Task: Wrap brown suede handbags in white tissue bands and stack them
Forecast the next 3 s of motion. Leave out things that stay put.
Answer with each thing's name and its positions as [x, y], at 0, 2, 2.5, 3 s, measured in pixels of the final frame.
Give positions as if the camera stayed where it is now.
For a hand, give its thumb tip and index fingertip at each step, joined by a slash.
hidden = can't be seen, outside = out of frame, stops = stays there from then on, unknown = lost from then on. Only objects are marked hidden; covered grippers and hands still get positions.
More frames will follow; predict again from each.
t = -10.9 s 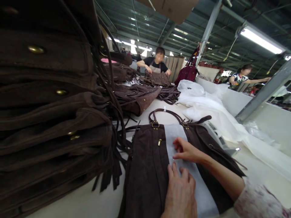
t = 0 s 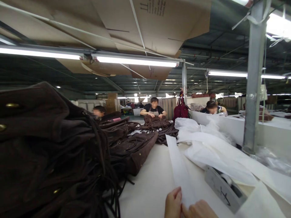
brown suede handbag: [135, 150] [139, 167] [168, 161] [271, 142]
white tissue band: [180, 170] [169, 147] stops
right hand: [188, 214]/[186, 216] [163, 146]/[159, 149] unknown

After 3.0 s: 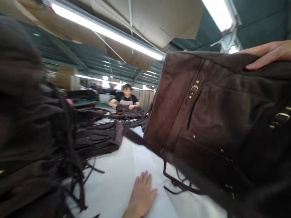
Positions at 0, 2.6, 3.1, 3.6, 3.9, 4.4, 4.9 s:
brown suede handbag: [218, 124] [152, 204] [151, 191] [143, 178] [147, 175] [143, 177] [151, 166]
right hand: [259, 68]/[253, 91] outside [150, 155]/[151, 152] [153, 153]/[154, 152] [154, 145]/[154, 145] [153, 151]/[153, 150] [152, 145]/[153, 144]

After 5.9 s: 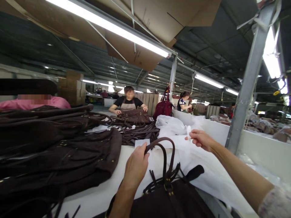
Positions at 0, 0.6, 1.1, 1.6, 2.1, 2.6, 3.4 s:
brown suede handbag: [166, 203] [162, 215] [170, 205] [172, 202] [173, 203] [175, 205] [170, 206]
small white tissue strip: [189, 133] [161, 168] [158, 158] [156, 149] [154, 137] [153, 139] [152, 137]
left hand: [147, 153]/[148, 142] [152, 152]/[150, 145] [161, 138]/[160, 146] [158, 135]/[156, 144] [158, 135]/[157, 142] [152, 136]/[157, 137] [147, 137]/[153, 137]
right hand: [188, 135]/[190, 137] [163, 177]/[162, 179] [165, 159]/[155, 159] [160, 152]/[154, 151] [157, 143]/[157, 144] [154, 137]/[156, 143] [153, 133]/[154, 134]

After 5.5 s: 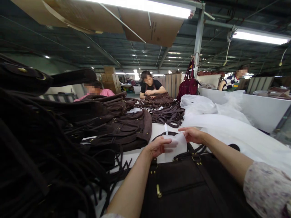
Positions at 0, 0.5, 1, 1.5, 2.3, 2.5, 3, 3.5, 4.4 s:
brown suede handbag: [191, 185] [191, 185] outside outside outside outside outside outside outside
white tissue band: [176, 145] outside hidden outside stops
left hand: [174, 141]/[175, 140] outside unknown
right hand: [182, 135]/[178, 131] outside outside outside unknown

